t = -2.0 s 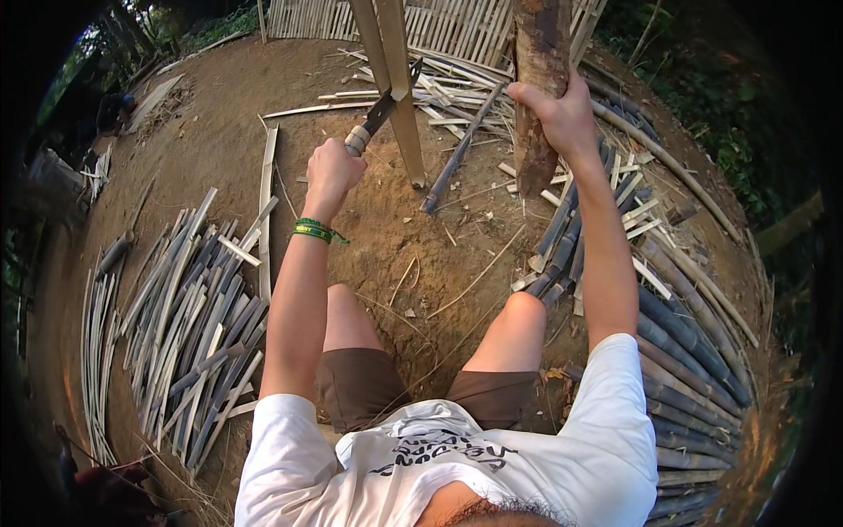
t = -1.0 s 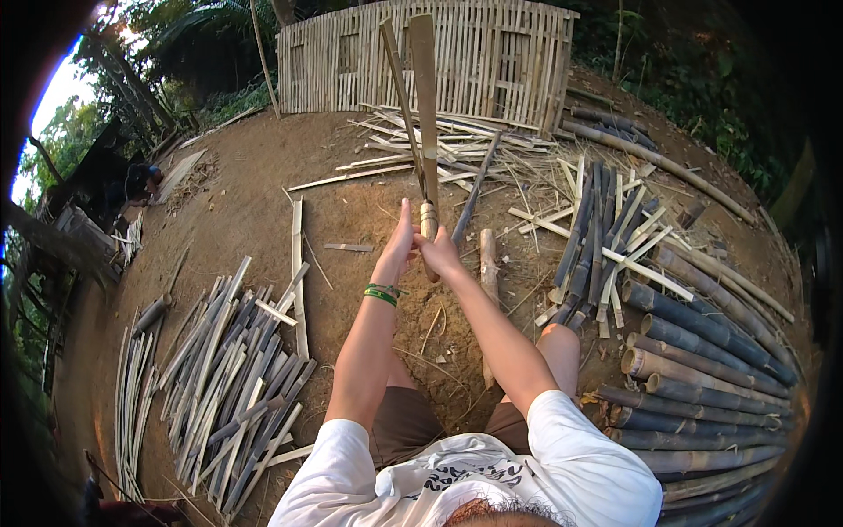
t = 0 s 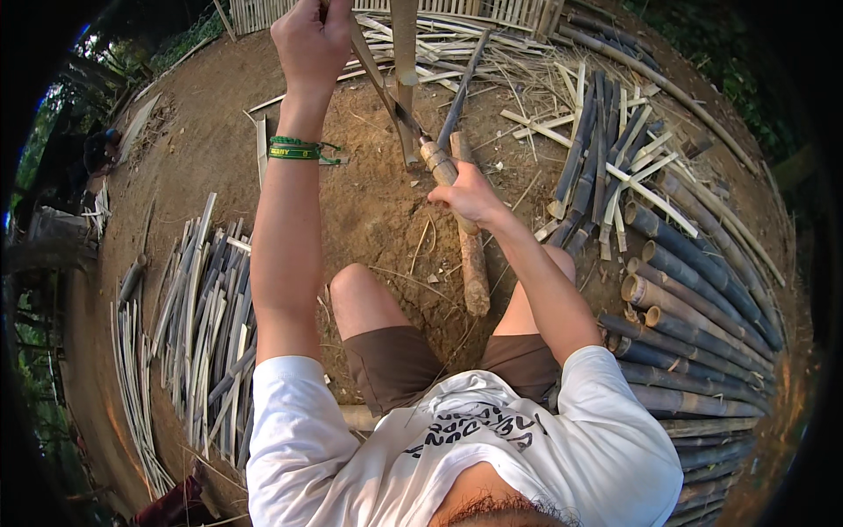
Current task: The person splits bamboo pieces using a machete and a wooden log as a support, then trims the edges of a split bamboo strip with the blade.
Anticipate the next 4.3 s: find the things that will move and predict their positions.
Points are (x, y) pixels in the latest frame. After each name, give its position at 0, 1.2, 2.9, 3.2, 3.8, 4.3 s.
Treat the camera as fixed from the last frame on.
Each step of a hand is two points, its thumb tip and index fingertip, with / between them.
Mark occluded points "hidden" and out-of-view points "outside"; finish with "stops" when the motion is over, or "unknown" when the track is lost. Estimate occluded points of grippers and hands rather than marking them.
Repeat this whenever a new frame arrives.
machete with perforated blade: (421, 138) (437, 151) (386, 180) (383, 187) (385, 171) (395, 197)
wooden log club: (469, 231) (469, 231) (468, 207) (475, 208) (469, 144) (506, 112)
split bamboo strip: (369, 63) (304, 52) (322, 76) (307, 83) (383, 105) (388, 112)
split bamboo strip: (404, 46) (404, 46) (345, 67) (332, 82) (397, 102) (404, 108)
left hand: outside/(343, 1) (269, 14)/(274, 17) (384, 224)/(379, 233) (376, 238)/(368, 242) (367, 217)/(363, 216) (385, 236)/(376, 238)
right hand: (430, 195)/(439, 179) (454, 189)/(453, 183) (462, 278)/(489, 252) (471, 249)/(490, 236) (487, 213)/(503, 190) (496, 179)/(506, 160)

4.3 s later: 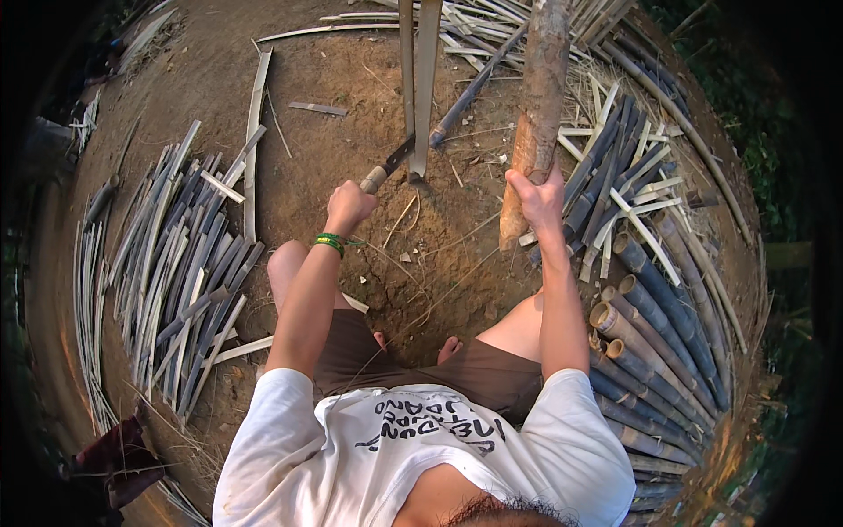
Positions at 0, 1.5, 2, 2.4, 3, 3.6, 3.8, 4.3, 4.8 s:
machete with perforated blade: (391, 163) (410, 188) (423, 204) (419, 236) stops
wooden log club: (540, 112) (501, 209) (461, 197) stops
split bamboo strip: (408, 72) (292, 159) (292, 159) (292, 159) (292, 159) (277, 159) (287, 171) (432, 149) (616, 161)
split bamboo strip: (427, 72) (459, 94) stops
left hand: (370, 202)/(360, 202) (384, 222)/(375, 222) (405, 212)/(414, 238) (309, 199)/(313, 193) (330, 266)/(298, 252) (335, 279)/(300, 259) (321, 279)/(305, 264) (305, 251)/(300, 240) (312, 263)/(307, 242)
right hand: (509, 178)/(523, 160) (471, 237)/(499, 236) (412, 219)/(408, 226) (408, 277)/(428, 274) (391, 219)/(400, 207) (379, 185)/(383, 174) (370, 212)/(378, 216) (430, 247)/(424, 261) (583, 207)/(595, 225)

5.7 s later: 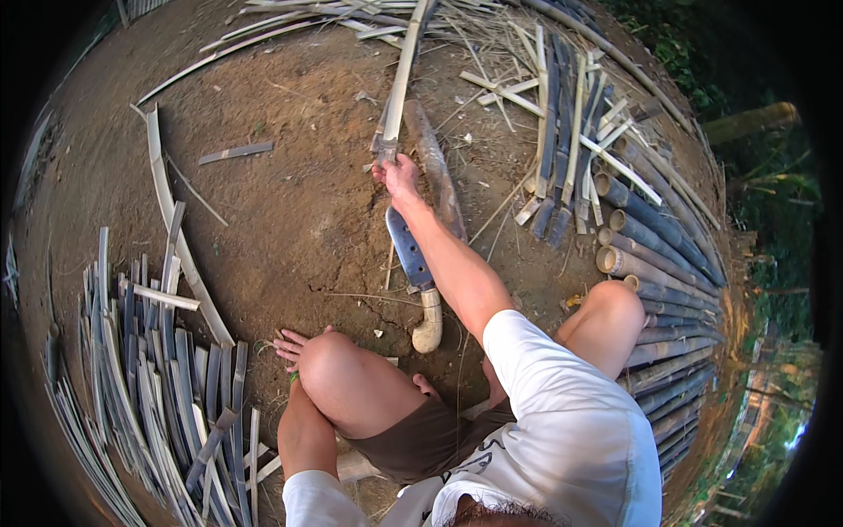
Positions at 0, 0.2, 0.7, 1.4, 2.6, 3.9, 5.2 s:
split bamboo strip: (406, 66) (434, 56) (564, 104) (573, 119) (573, 119) hidden hidden
dark narrow bamboo strip: (386, 115) (386, 115) (386, 115) (395, 69) (591, 103) hidden hidden
wide half-round bamboo piece: (174, 231) (174, 231) (174, 231) (174, 231) (174, 231) (174, 231) (256, 218)
left hand: (334, 325)/(282, 330) (298, 330)/(270, 327) (288, 324)/(279, 318) (341, 336)/(281, 338) unknown
right hand: (387, 157)/(383, 155) (444, 146)/(437, 140) (556, 177)/(558, 174) (363, 142)/(386, 138) (564, 164)/(562, 157) (444, 279)/(474, 260) (435, 274)/(464, 256)

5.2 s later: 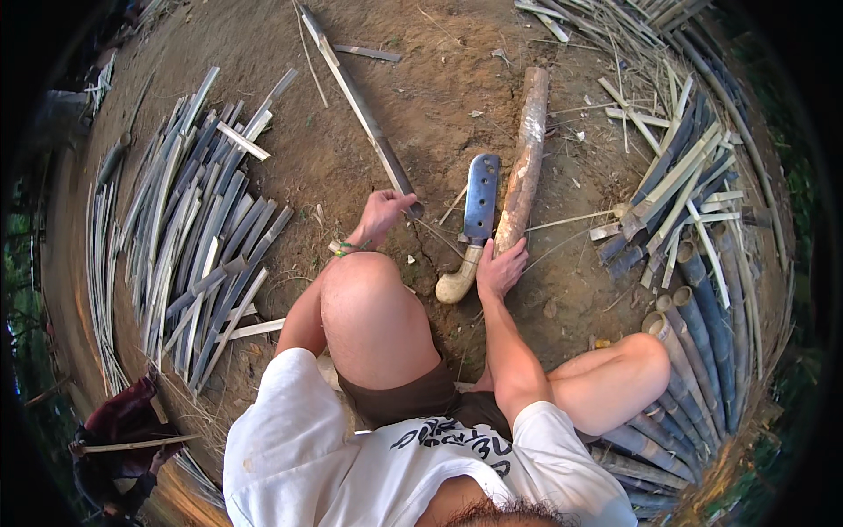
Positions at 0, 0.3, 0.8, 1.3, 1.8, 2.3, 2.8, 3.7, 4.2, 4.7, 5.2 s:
wooden log club: (523, 169) (528, 170) (581, 168) (603, 185) stops
wide half-round bamboo piece: (358, 108) (382, 122) (374, 135) (380, 133) (357, 122) (229, 91) (131, 51) (423, 52) outside outside outside
left hand: (413, 197)/(407, 205) (387, 235)/(378, 242) (409, 212)/(394, 214) (417, 212)/(406, 211) (366, 212)/(344, 155) (208, 120)/(170, 116) unknown
right hand: (492, 240)/(526, 238) (500, 237)/(532, 237) (539, 214)/(569, 210) (437, 235)/(455, 220) (407, 208)/(411, 206) (365, 209)/(379, 192) (406, 217)/(419, 209) (641, 72)/(620, 79) unknown

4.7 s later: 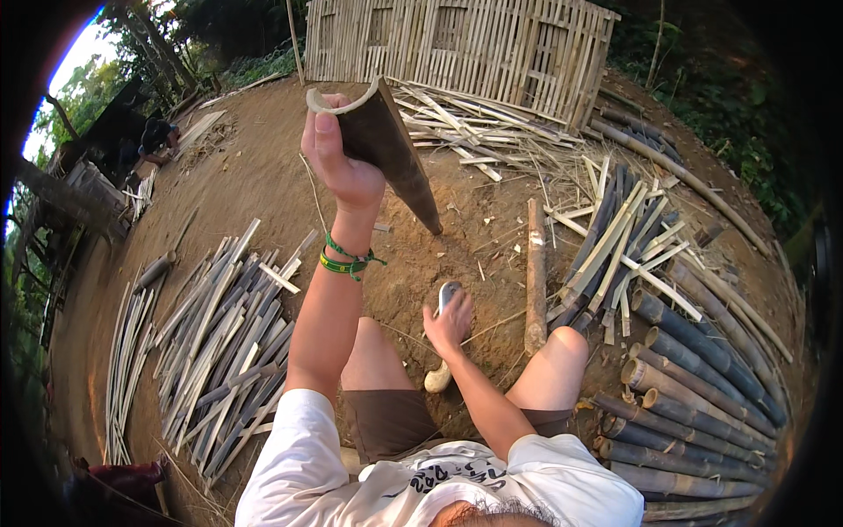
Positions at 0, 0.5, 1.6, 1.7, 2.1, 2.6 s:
machete with perforated blade: (445, 329) (450, 335) (554, 224) (552, 231) (548, 231) (559, 234)
wide half-round bamboo piece: (389, 148) (365, 158) (480, 192) (488, 196) (491, 195) (501, 194)
left hand: (301, 119)/(341, 96) (255, 128)/(326, 116) (459, 190)/(454, 170) (470, 192)/(464, 171) (476, 189)/(468, 174) (491, 185)/(499, 139)
right hand: (426, 306)/(463, 288) (438, 362)/(460, 353) (561, 339)/(558, 305) (560, 339)/(558, 308) (554, 339)/(558, 304) (564, 339)/(574, 310)

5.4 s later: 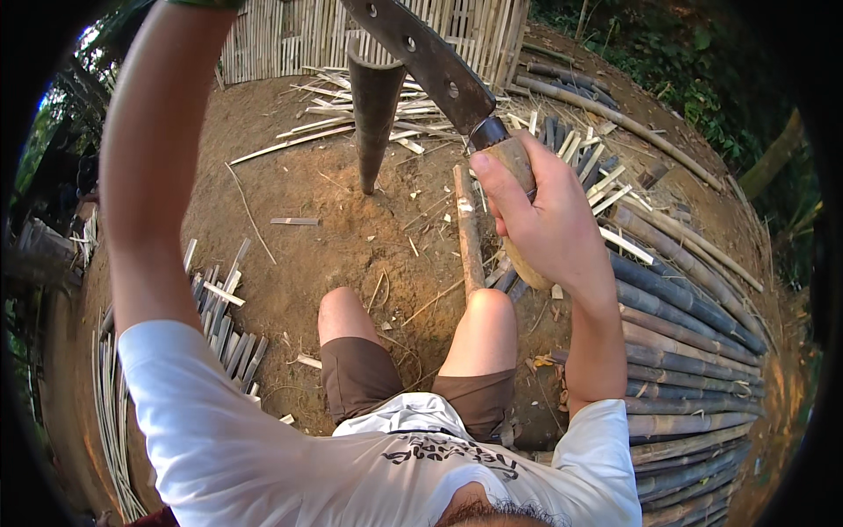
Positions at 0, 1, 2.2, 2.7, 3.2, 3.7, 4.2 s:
machete with perforated blade: (454, 95) (274, 37) (278, 21) (299, 55) (316, 84) (322, 82) (347, 87)
wooden log club: (469, 231) (479, 236) outside (494, 21) (417, 90) (443, 82) (550, 16)
wide half-round bamboo piece: (373, 116) (368, 97) (308, 67) (302, 85) stops
right hand: (483, 162)/(503, 183) (448, 244)/(477, 239) (506, 10)/outside (476, 63)/(508, 37) (430, 160)/(455, 120) (435, 164)/(474, 123) (510, 44)/(546, 22)

